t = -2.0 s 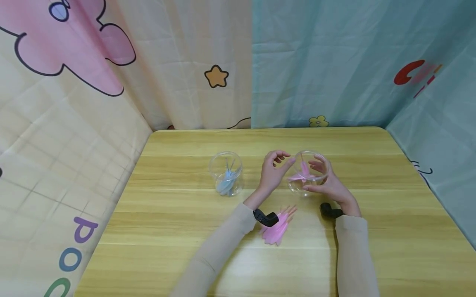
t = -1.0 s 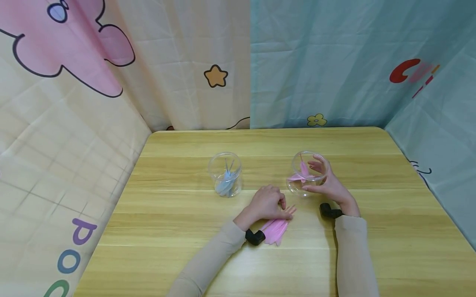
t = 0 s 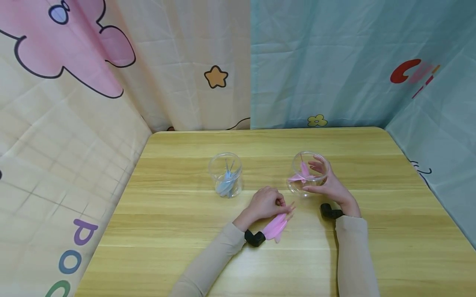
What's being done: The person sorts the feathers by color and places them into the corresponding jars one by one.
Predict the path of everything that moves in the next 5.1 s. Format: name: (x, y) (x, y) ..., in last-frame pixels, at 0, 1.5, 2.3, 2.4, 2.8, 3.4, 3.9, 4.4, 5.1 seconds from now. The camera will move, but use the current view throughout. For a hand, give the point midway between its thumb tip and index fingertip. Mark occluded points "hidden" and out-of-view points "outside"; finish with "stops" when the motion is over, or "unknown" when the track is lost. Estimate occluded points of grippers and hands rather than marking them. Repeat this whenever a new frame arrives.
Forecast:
pink feather: hidden (262, 215) hidden hidden hidden (297, 163) (304, 167) hidden hidden
left hand: (286, 212) (283, 212) (280, 213) (281, 213) (285, 199) (298, 147) (305, 150) (290, 167) (288, 216)

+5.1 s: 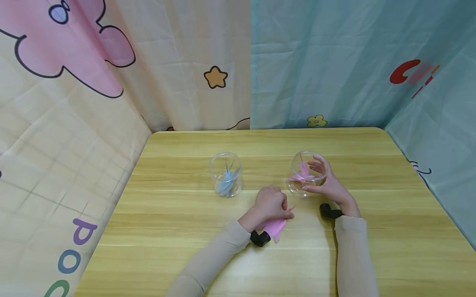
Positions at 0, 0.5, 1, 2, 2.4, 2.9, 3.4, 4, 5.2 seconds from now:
pink feather: hidden hidden (266, 222) (297, 158) hidden hidden hidden hidden hidden
pink feather: (274, 228) (274, 228) (274, 228) (274, 228) (274, 228) (274, 228) (274, 228) (274, 228) (282, 203)
left hand: (287, 215) (287, 216) (290, 211) (291, 136) (304, 143) (289, 162) (292, 209) (291, 216) (296, 182)

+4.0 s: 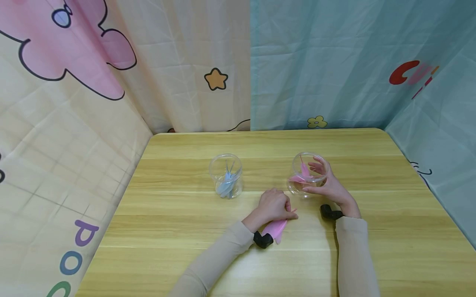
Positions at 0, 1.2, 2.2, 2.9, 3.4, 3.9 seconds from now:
pink feather: (274, 229) (282, 204) (301, 173) hidden hidden hidden
left hand: (291, 217) (296, 182) (315, 152) (290, 188) (279, 213) (280, 212)

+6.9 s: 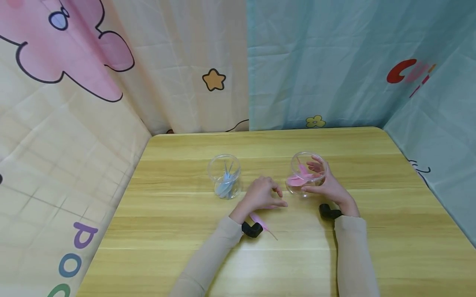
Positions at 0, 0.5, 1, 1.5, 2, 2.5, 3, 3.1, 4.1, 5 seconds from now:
pink feather: hidden hidden hidden hidden (289, 170) (299, 162) hidden hidden hidden hidden
pink feather: (260, 222) (260, 222) (260, 222) (260, 222) (260, 222) (260, 222) (260, 222) (260, 222) hidden (278, 188)
left hand: (283, 204) (280, 211) (280, 211) (285, 198) (296, 157) (301, 146) (293, 163) (291, 175) (275, 239) (289, 183)

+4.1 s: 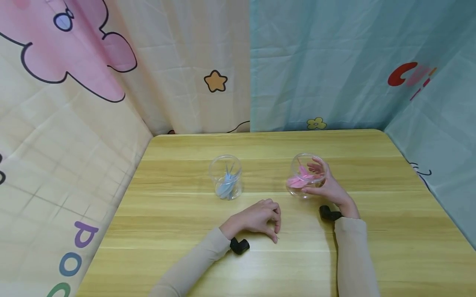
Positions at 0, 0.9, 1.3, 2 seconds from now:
pink feather: hidden (279, 189) (294, 160) hidden
left hand: (275, 240) (290, 184) (299, 150) unknown

